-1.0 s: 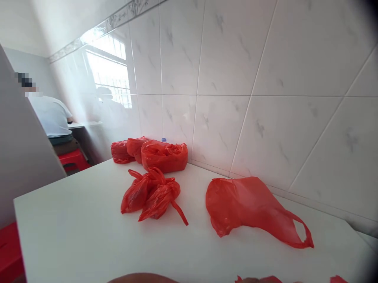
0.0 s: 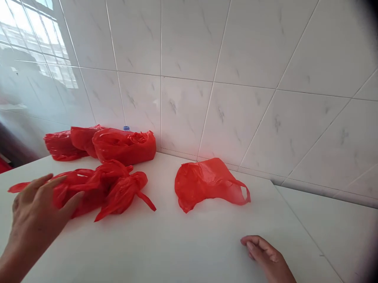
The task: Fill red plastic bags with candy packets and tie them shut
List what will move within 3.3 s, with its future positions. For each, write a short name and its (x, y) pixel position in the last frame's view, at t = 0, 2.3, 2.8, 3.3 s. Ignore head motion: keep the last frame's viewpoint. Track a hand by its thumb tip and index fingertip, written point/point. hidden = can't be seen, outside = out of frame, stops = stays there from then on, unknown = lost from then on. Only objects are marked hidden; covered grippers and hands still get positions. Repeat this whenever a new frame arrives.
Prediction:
red plastic bag: (207, 182) (225, 247) (246, 258) (244, 256)
left hand: (80, 187)/(70, 176) (196, 232)/(211, 215) (229, 243)/(240, 250) (227, 268)/(245, 258)
right hand: (246, 236)/(242, 239) (247, 275)/(238, 260) (280, 233)/(270, 236) (261, 244)/(258, 232)

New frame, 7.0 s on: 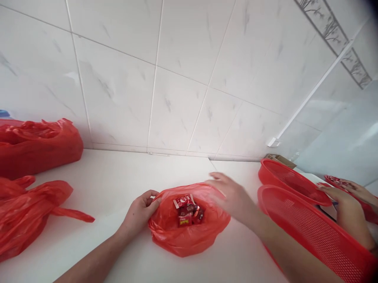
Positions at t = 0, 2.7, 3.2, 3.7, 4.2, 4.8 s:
red plastic bag: (189, 224) (193, 221) (190, 221) (191, 221) (193, 206) (195, 206)
handful of dark red candy packets: hidden (278, 194) (191, 212) (191, 212) hidden hidden
left hand: (164, 197)/(165, 199) (164, 199)/(164, 201) (162, 200)/(164, 203) (153, 203)/(154, 185) (163, 154)/(155, 140) (170, 169)/(183, 172)
right hand: (213, 193)/(205, 185) (270, 193)/(268, 189) (212, 188)/(213, 178) (224, 181)/(226, 189) (240, 158)/(239, 159) (219, 170)/(211, 161)

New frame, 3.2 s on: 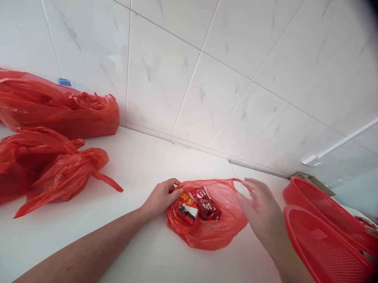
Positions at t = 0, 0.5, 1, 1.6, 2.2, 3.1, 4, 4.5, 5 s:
red plastic bag: (208, 218) (215, 221) (225, 207) (225, 208) (232, 215) (223, 209) (206, 203) (199, 202) (208, 205)
left hand: (183, 189)/(183, 192) (178, 191)/(178, 173) (206, 145)/(198, 128) (213, 163)/(230, 170) (226, 199)/(237, 204) (210, 186)/(212, 192) unknown
right hand: (240, 192)/(241, 182) (253, 188)/(252, 197) (286, 170)/(282, 170) (261, 177)/(247, 164) (236, 177)/(232, 199) (232, 184)/(222, 178) unknown

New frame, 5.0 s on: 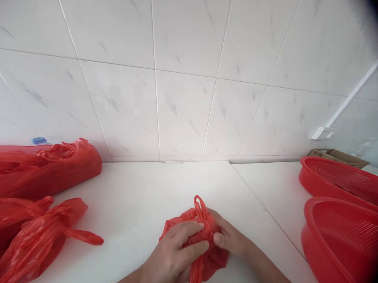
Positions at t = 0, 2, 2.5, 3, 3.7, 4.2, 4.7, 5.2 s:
red plastic bag: (198, 240) outside (35, 281) (52, 262) (52, 262) hidden hidden hidden
left hand: (202, 260)/(210, 247) outside unknown

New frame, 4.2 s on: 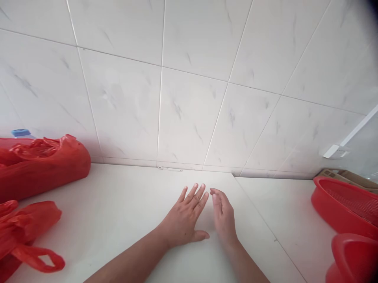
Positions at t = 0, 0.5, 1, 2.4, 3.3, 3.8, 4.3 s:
left hand: (209, 236)/(209, 195) (213, 238)/(217, 206) (214, 238)/(214, 208) (214, 237)/(212, 206) (214, 238)/(212, 208) (213, 237)/(213, 210) (206, 224)/(204, 202)
right hand: (215, 195)/(210, 190) (207, 196)/(207, 189) (208, 194)/(206, 195) (211, 197)/(210, 198) (211, 197)/(211, 198) (210, 195)/(210, 200) (215, 205)/(212, 200)

